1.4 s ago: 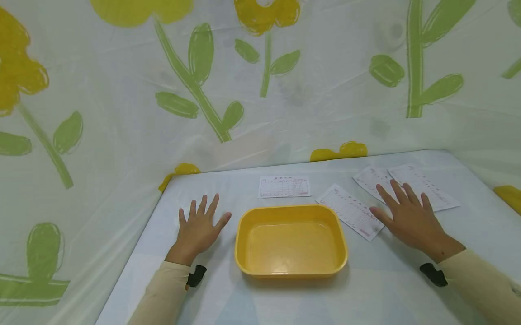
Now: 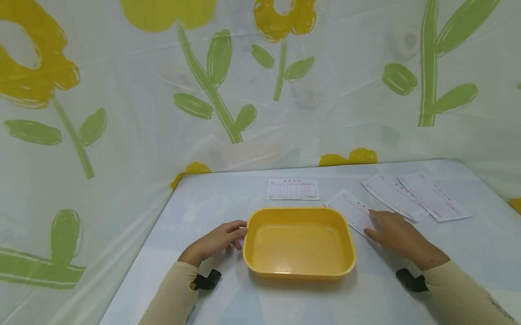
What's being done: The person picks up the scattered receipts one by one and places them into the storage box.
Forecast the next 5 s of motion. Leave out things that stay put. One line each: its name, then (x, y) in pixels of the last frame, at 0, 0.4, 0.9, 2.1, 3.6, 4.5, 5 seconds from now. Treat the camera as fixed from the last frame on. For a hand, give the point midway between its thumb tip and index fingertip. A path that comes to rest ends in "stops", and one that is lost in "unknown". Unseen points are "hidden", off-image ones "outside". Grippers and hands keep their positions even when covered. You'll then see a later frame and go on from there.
white paper receipt: (356, 214) (356, 214) (356, 214) (355, 213) (352, 209) (351, 192) (346, 192)
right hand: (368, 224) (372, 226) (375, 224) (372, 223) (370, 210) (377, 196) (374, 197)

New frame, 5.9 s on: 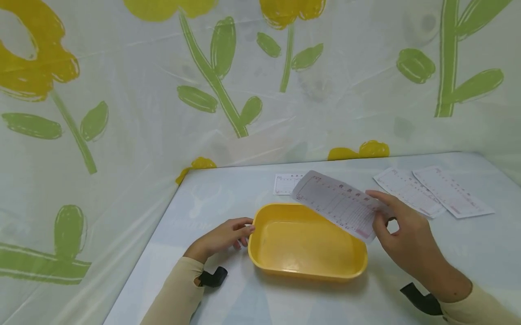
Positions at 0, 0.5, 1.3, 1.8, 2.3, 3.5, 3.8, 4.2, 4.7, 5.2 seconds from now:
white paper receipt: (338, 205) (322, 219) (311, 237) (311, 243) (311, 249) (308, 253) (307, 254) (306, 254) (305, 255) (301, 257)
right hand: (373, 207) (356, 218) (335, 233) (332, 237) (331, 240) (325, 247) (324, 252) stops

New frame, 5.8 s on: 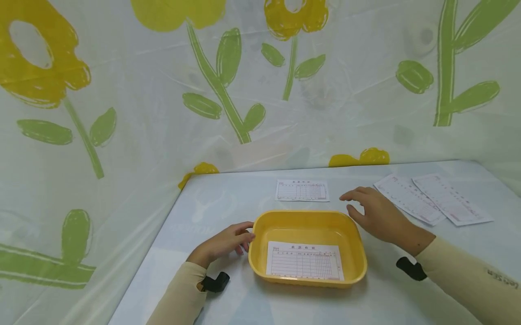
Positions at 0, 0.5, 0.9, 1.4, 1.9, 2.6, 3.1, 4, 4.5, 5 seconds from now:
white paper receipt: (302, 190) (302, 190) (302, 190) (302, 190) (302, 190) (302, 189) (301, 187) (303, 189) (317, 180) (329, 179)
right hand: (343, 207) (335, 193) (322, 189) (317, 188) (316, 188) (317, 188) (314, 185) (320, 184) (341, 178) (355, 185)

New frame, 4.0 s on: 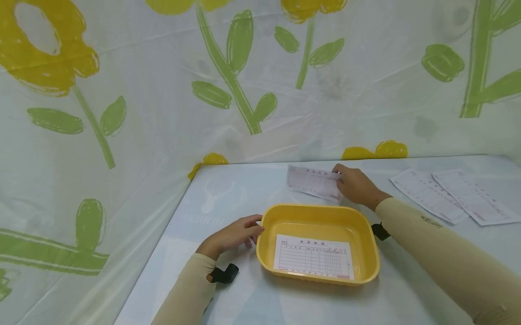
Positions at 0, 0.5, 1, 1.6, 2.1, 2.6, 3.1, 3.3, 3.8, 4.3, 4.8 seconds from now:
white paper receipt: (315, 183) (331, 175) (345, 175) (327, 205) (319, 218) (312, 232) (311, 240) (312, 243) (311, 247) (313, 251) (313, 252)
right hand: (333, 178) (356, 173) (372, 181) (355, 205) (346, 216) (336, 227) (332, 232) (331, 235) (329, 242) stops

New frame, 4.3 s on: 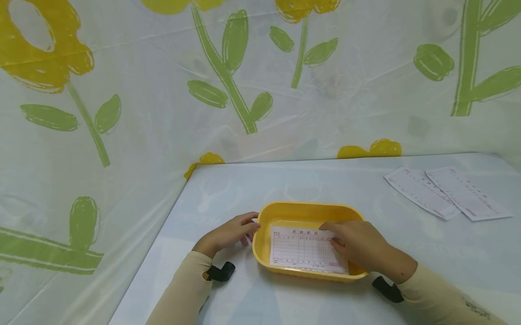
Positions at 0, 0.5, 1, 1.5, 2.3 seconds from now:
right hand: (324, 241) (323, 240) (324, 236) (346, 205) (387, 189)

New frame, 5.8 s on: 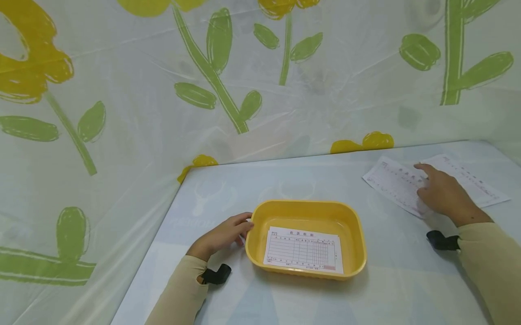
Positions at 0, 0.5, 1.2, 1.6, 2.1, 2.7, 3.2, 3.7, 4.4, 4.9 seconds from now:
white paper receipt: (400, 185) (389, 186) (374, 181) (357, 183) (334, 202) (315, 231) (306, 231) (302, 239) (305, 247) (306, 249)
right hand: (421, 180) (409, 180) (393, 172) (382, 173) (359, 190) (334, 219) (326, 219) (317, 227) (313, 237) (314, 242)

